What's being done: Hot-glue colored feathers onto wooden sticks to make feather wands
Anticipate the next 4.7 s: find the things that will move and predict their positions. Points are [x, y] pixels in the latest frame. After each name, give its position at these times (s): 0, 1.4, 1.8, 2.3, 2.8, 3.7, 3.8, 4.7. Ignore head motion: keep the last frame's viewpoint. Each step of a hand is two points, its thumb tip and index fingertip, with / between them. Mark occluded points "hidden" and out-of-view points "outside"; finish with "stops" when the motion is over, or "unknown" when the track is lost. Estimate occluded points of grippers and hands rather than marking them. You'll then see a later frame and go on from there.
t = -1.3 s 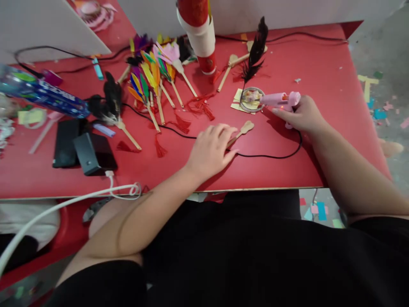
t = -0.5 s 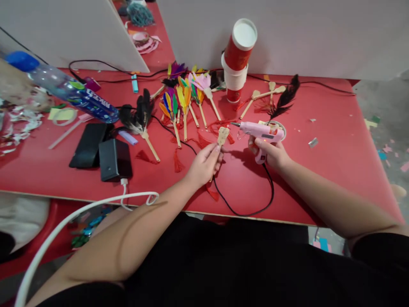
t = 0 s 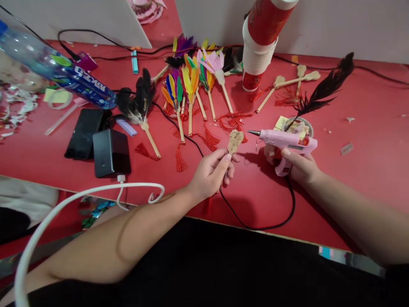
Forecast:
pink hot glue gun: [289, 142] [284, 154] [281, 157] [281, 159] [282, 158] [276, 165] [278, 161] hidden
left hand: [234, 152]/[235, 163] [242, 152]/[241, 163] [243, 155]/[243, 165] [243, 156]/[244, 162] [243, 156]/[244, 161] [243, 154]/[242, 158] [239, 152]/[241, 155] [237, 153]/[236, 163]
right hand: [281, 150]/[271, 156] [269, 166]/[259, 161] [266, 173]/[261, 171] [265, 174]/[263, 174] [263, 176]/[261, 170] [263, 174]/[270, 175] [263, 168]/[272, 169] unknown

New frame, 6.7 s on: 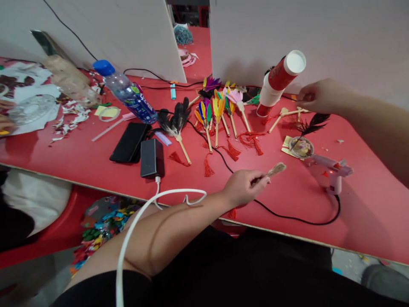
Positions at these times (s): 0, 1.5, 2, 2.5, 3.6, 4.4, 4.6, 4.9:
wooden stick with red tassel: [267, 175] [280, 159] [274, 159] [269, 163] [270, 162] [258, 173] [250, 169] [247, 164]
red paper cup with white base: [286, 70] [286, 70] [269, 73] [247, 97] [262, 91] stops
yellow feather: hidden hidden hidden hidden hidden hidden [307, 98] [303, 150]
left hand: [268, 179]/[269, 184] [275, 150]/[272, 150] [277, 97]/[263, 83] [268, 125]/[259, 112] [274, 91]/[261, 56] [273, 173]/[264, 183] [262, 171]/[260, 181] [263, 172]/[261, 170]
right hand: [298, 105]/[299, 105] [270, 173]/[275, 171] [267, 173]/[270, 172] [263, 175]/[266, 174] [265, 175]/[268, 173] [264, 111]/[274, 111] [308, 94]/[311, 101] [308, 140]/[308, 145]

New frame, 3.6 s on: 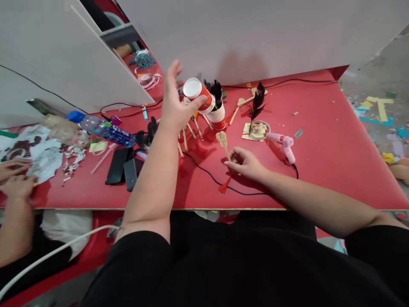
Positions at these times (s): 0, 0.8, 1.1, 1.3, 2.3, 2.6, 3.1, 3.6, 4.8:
wooden stick with red tassel: [227, 152] [211, 164] [202, 163] [201, 160] [224, 169] [225, 170] stops
yellow feather: hidden hidden [225, 92] [232, 136] [234, 146] stops
left hand: [203, 94]/[182, 69] [219, 161]/[221, 171] [208, 162]/[213, 171] [212, 163]/[215, 161] [224, 170]/[227, 179] [226, 171]/[232, 176] [227, 171]/[232, 178] [227, 171]/[233, 179] [227, 170]/[235, 175]
right hand: [222, 164]/[230, 161] [215, 108]/[222, 107] [220, 90]/[232, 93] [225, 128]/[240, 131] [220, 159]/[230, 154] [220, 160]/[229, 154] [220, 162]/[228, 154] [219, 163]/[229, 154] [220, 163]/[229, 150]

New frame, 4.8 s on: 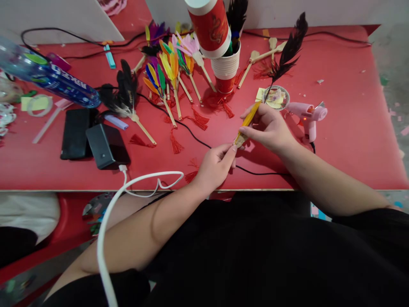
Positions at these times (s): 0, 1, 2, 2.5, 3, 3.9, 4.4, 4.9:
pink hot glue gun: [309, 112] [309, 112] [309, 112] [309, 112] [308, 106] [264, 127] [261, 130] [261, 129]
wooden stick with red tassel: [236, 146] [238, 146] [237, 148] [227, 139] [218, 131] [222, 131] stops
yellow feather: [250, 117] [243, 115] [245, 116] [220, 107] [201, 100] [210, 96] stops
left hand: [237, 145]/[244, 152] [240, 145]/[241, 158] [239, 147]/[245, 156] [228, 134]/[236, 143] [220, 127]/[228, 137] [226, 131]/[230, 142] stops
right hand: [233, 135]/[242, 119] [235, 127]/[243, 126] [234, 132]/[240, 132] unknown

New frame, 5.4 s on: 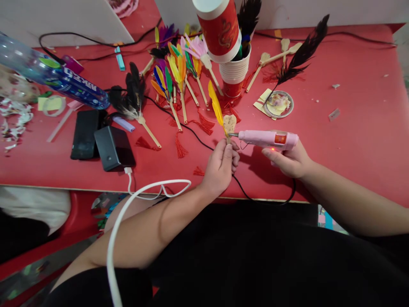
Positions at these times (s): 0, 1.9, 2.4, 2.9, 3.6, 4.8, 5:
pink hot glue gun: [272, 139] hidden [321, 124] stops
wooden stick with red tassel: [229, 138] [224, 137] [230, 138] [231, 139] [233, 137] [235, 141] [239, 143]
yellow feather: [215, 103] [210, 102] [221, 103] [227, 102] [230, 104] [231, 101] [241, 105]
blue feather: [246, 38] hidden hidden hidden [311, 11] [278, 111] [272, 109]
left hand: [234, 140]/[236, 151] [229, 135]/[232, 147] [236, 137]/[236, 149] [239, 140]/[238, 150] [240, 139]/[239, 149] [240, 141]/[247, 147] [242, 143]/[246, 139]

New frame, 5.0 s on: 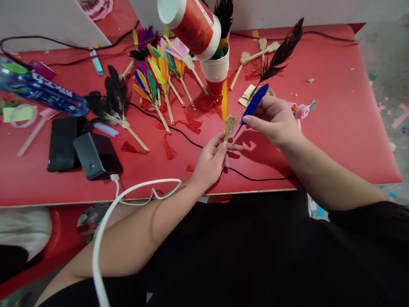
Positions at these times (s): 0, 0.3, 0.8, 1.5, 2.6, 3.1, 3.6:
wooden stick with red tassel: [227, 139] [230, 141] [232, 143] [234, 144] stops
yellow feather: [225, 101] [230, 107] [232, 110] [232, 111] [234, 111] [236, 115] [236, 115]
blue feather: [254, 103] [248, 111] [245, 111] [240, 111] [241, 111] stops
left hand: [230, 139]/[234, 135] [233, 142]/[234, 139] [237, 141]/[237, 141] [240, 142]/[240, 144] [240, 142]/[240, 143] [243, 144]/[241, 147] [241, 143]/[241, 148]
right hand: [237, 121]/[246, 115] [230, 128]/[240, 121] unknown

